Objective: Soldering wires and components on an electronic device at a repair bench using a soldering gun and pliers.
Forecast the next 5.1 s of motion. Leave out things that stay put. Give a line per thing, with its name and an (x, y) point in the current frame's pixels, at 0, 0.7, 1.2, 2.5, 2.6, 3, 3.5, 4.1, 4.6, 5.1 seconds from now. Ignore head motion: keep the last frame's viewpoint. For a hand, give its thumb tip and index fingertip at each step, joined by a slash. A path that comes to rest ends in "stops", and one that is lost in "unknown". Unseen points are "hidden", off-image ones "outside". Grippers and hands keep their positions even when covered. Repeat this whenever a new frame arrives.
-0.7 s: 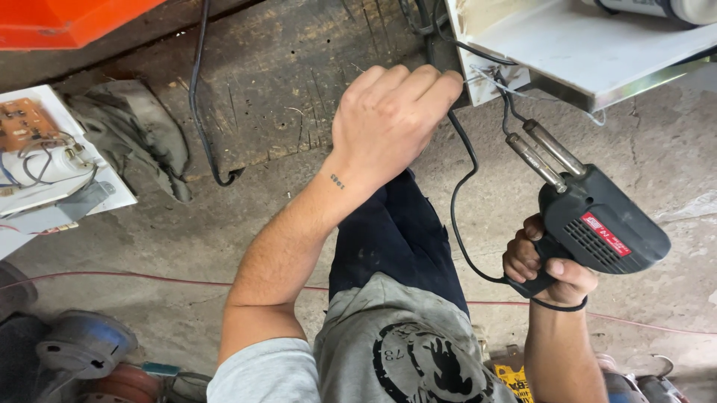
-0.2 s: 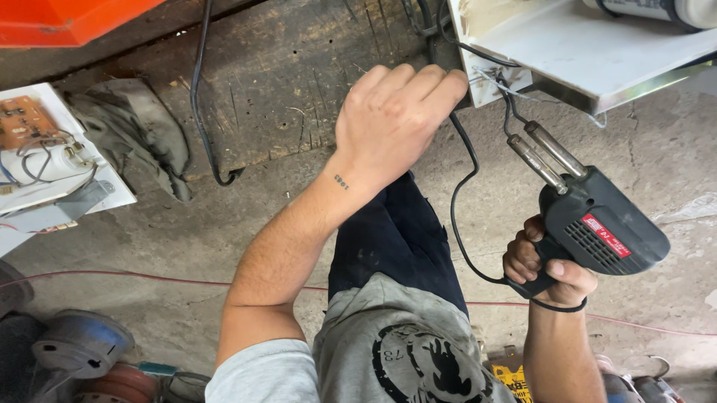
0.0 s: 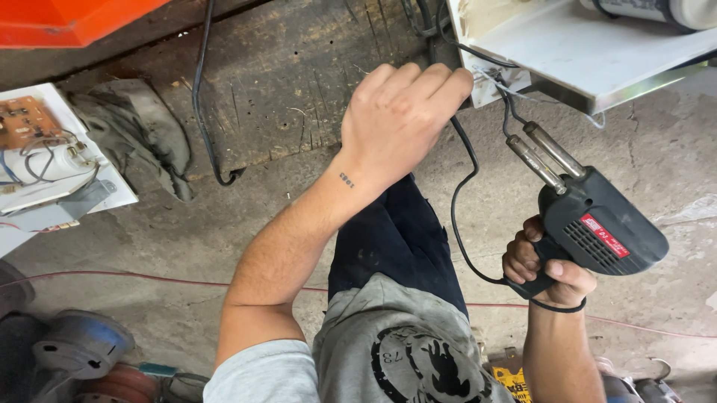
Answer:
black soldering gun: (593, 225) (591, 225) (590, 227) (591, 232) (591, 230) (588, 227) (588, 225) (587, 224) (587, 223) (575, 260)
left hand: (440, 75)/(455, 83) (440, 75)/(450, 88) (453, 77)/(448, 91) (453, 77)/(450, 92) (452, 76)/(451, 91) (451, 76)/(451, 91) (454, 77)/(450, 90) (457, 78)/(452, 89) (457, 78)/(452, 88) (450, 102)/(442, 105)
right hand: (553, 271)/(533, 239) (552, 270)/(533, 240) (551, 273)/(531, 242) (551, 278)/(533, 246) (550, 276)/(532, 245) (548, 274)/(530, 243) (550, 272)/(531, 241) (548, 272)/(531, 241) (549, 271)/(530, 239) (544, 305)/(529, 277)

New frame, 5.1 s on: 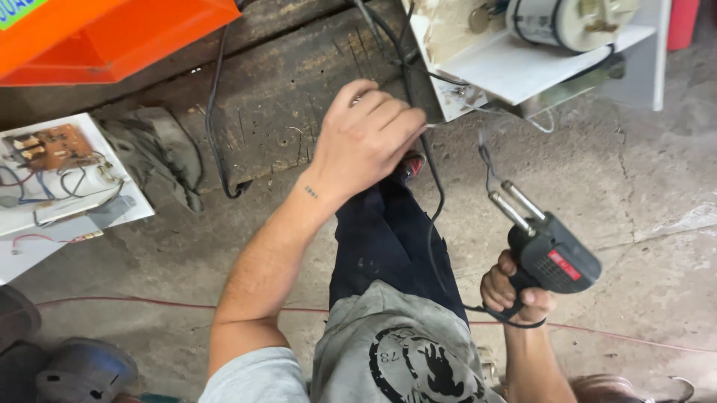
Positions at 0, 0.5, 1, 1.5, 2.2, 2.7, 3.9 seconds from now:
black soldering gun: (549, 255) (575, 316) (675, 389) (637, 388) outside outside hidden
spool of solder wire: (387, 121) (360, 152) outside outside outside stops
left hand: (420, 117)/(414, 120) (372, 156)/(376, 134) outside outside outside (387, 239)/(369, 211) unknown
right hand: (524, 299)/(510, 274) (542, 359)/(522, 317) (590, 390)/(599, 332) outside/(595, 349) (699, 240)/(676, 195) outside unknown

